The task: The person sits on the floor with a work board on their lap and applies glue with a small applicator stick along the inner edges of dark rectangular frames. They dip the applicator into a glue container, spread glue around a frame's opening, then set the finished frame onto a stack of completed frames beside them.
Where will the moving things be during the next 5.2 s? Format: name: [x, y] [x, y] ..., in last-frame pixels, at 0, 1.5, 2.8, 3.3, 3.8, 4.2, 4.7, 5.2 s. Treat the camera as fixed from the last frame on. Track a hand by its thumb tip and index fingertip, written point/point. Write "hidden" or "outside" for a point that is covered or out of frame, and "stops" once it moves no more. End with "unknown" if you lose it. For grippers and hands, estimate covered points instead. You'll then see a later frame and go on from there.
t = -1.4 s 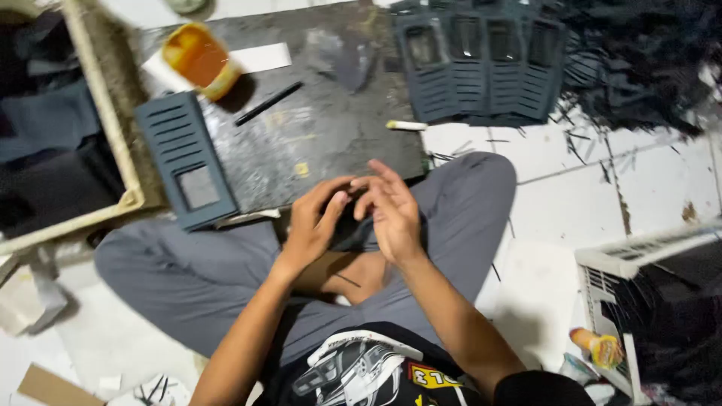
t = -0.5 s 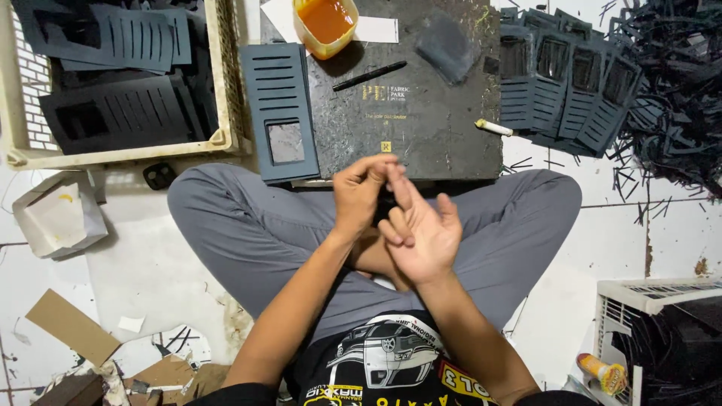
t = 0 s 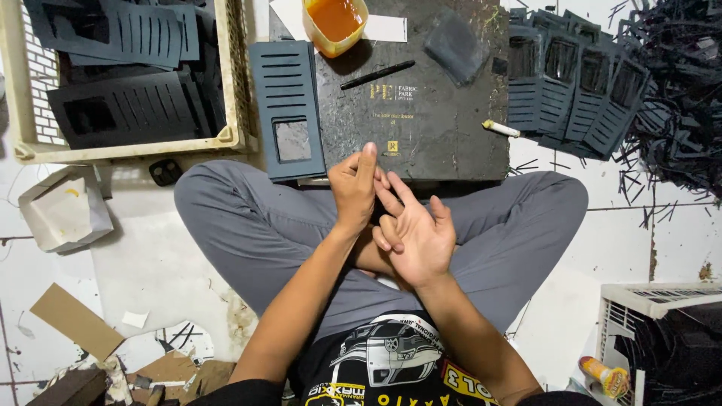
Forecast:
dark blue-gray slotted frame: [287, 109] [287, 109] [287, 109] [275, 113] [370, 156] [385, 151] [389, 144] [382, 144]
white glue applicator stick: [501, 129] [501, 129] [501, 129] [501, 129] [501, 129] [501, 129] [509, 132] [468, 94]
left hand: [370, 145]/[382, 176] [395, 162]/[394, 155] [324, 191]/[330, 200] [322, 183]/[331, 199] [379, 168]/[373, 176] [400, 176]/[397, 132] [411, 165]/[407, 118] [408, 165]/[404, 116]
right hand: [439, 201]/[389, 171] [464, 179]/[407, 156] [295, 187]/[288, 171] [320, 157]/[310, 150] [454, 144]/[447, 129] [429, 168]/[437, 135] [507, 141]/[511, 134] [484, 107]/[479, 98]

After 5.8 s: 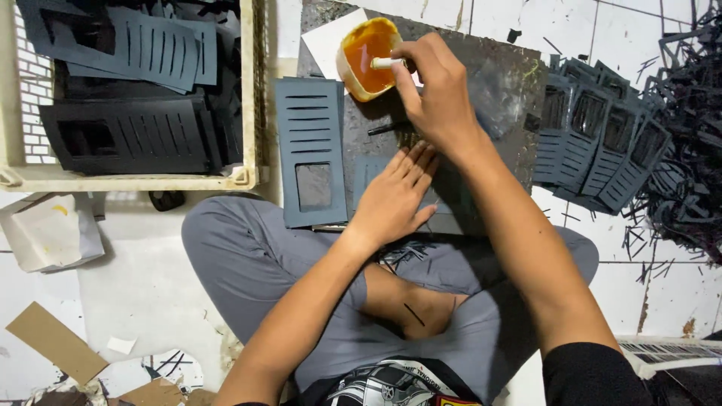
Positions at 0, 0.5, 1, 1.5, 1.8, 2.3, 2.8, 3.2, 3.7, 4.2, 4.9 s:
white glue applicator stick: [391, 63] [408, 66] [493, 44] [425, 90] [512, 96] [509, 179] [478, 181] [478, 180] [478, 183] [480, 196] [479, 192]
left hand: [435, 207]/[433, 157] [434, 205]/[433, 157] [433, 206]/[434, 159] [433, 204]/[434, 158] [434, 206]/[437, 158] [438, 209]/[446, 162] stops
right hand: [395, 64]/[396, 52] [430, 54]/[424, 70] [517, 52]/[502, 35] [447, 89]/[438, 86] [528, 98]/[503, 103] [531, 183]/[526, 177] [497, 186]/[488, 179] [492, 186]/[486, 178] [487, 191]/[484, 183] [488, 201]/[483, 196] [488, 192]/[482, 188]

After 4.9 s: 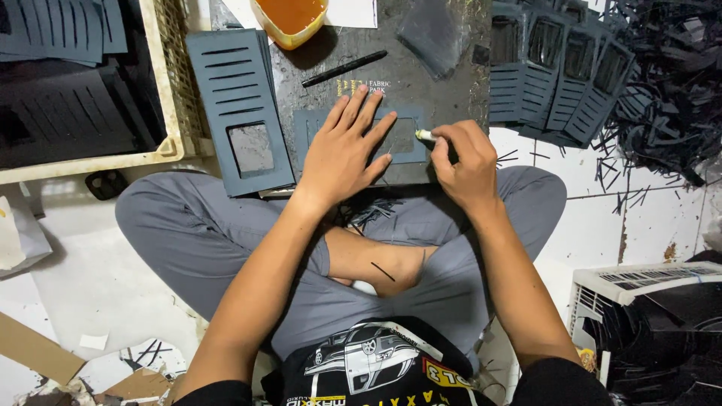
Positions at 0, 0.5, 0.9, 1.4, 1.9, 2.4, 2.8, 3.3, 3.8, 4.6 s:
white glue applicator stick: [431, 138] [430, 153] [430, 143] [429, 137] [428, 142] [427, 152] [466, 156] [368, 50] outside [407, 87]
left hand: [389, 156]/[394, 113] [389, 159]/[393, 115] [389, 158]/[393, 115] [388, 157]/[393, 114] [387, 154]/[390, 108] [388, 156]/[389, 109] [378, 144]/[383, 99] [365, 156]/[355, 106] [356, 156]/[349, 106] [357, 152]/[354, 105]
right hand: [440, 137]/[433, 133] [436, 152]/[432, 150] [434, 147]/[428, 143] [436, 142]/[426, 138] [436, 152]/[430, 139] [432, 157]/[427, 148] [487, 159]/[485, 143] [381, 58]/[380, 45] outside [423, 77]/[409, 75]

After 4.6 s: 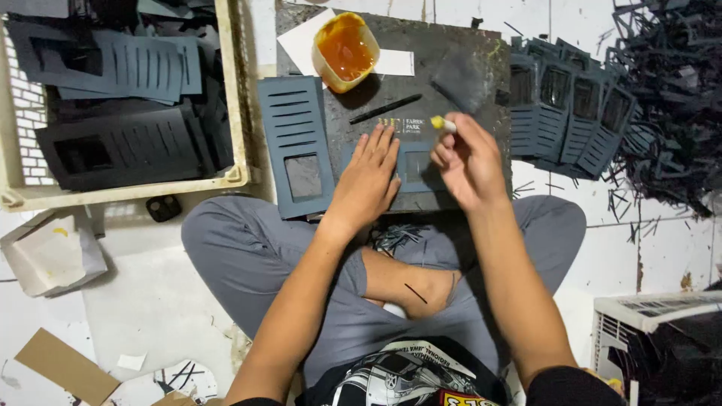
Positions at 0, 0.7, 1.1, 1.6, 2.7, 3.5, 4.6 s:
white glue applicator stick: [447, 125] [429, 192] [438, 192] [427, 192] [445, 190] [448, 190] [460, 186]
right hand: [461, 117]/[449, 116] [432, 199]/[434, 191] [442, 201]/[443, 194] [431, 203]/[431, 197] [448, 205]/[446, 198] [451, 202]/[449, 195] [463, 192]/[463, 187]

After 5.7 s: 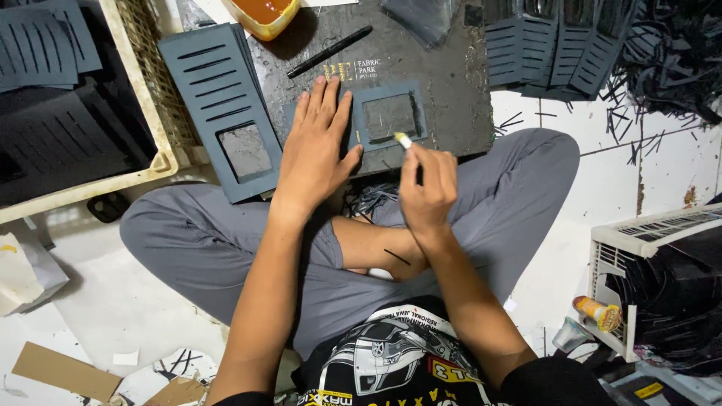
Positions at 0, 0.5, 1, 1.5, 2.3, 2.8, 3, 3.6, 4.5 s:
white glue applicator stick: [406, 143] [410, 142] [395, 57] outside outside [371, 23] [378, 62] [360, 106] [366, 140]
left hand: [358, 147]/[350, 91] [358, 148]/[348, 91] [349, 139]/[343, 91] [342, 140]/[330, 94] [341, 140]/[329, 92] [344, 140]/[332, 92] [341, 135]/[335, 84] [340, 133]/[338, 90] [339, 133]/[338, 91]
right hand: [411, 148]/[410, 147] [416, 150]/[415, 147] [405, 72]/[415, 56] outside outside [387, 2]/[365, 19] [394, 48]/[389, 36] [362, 104]/[364, 101] [367, 138]/[368, 138]

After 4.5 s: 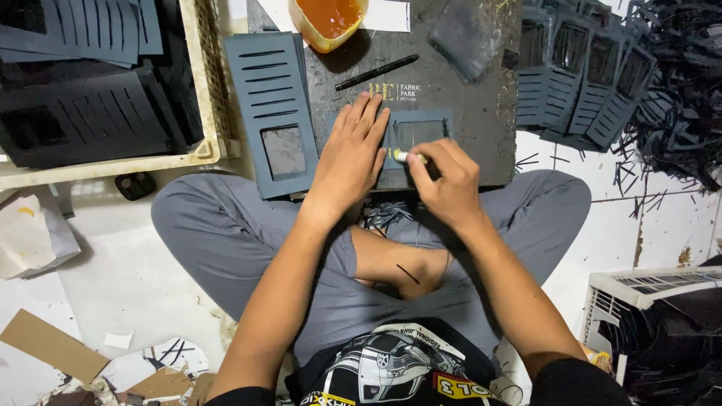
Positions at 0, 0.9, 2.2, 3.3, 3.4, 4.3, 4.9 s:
white glue applicator stick: [411, 157] [421, 163] outside [547, 38] [568, 45] [424, 127] [412, 124]
right hand: [411, 155]/[413, 155] [425, 158]/[424, 161] outside [570, 42]/[556, 23] [586, 57]/[582, 34] [430, 132]/[433, 126] [420, 133]/[420, 126]

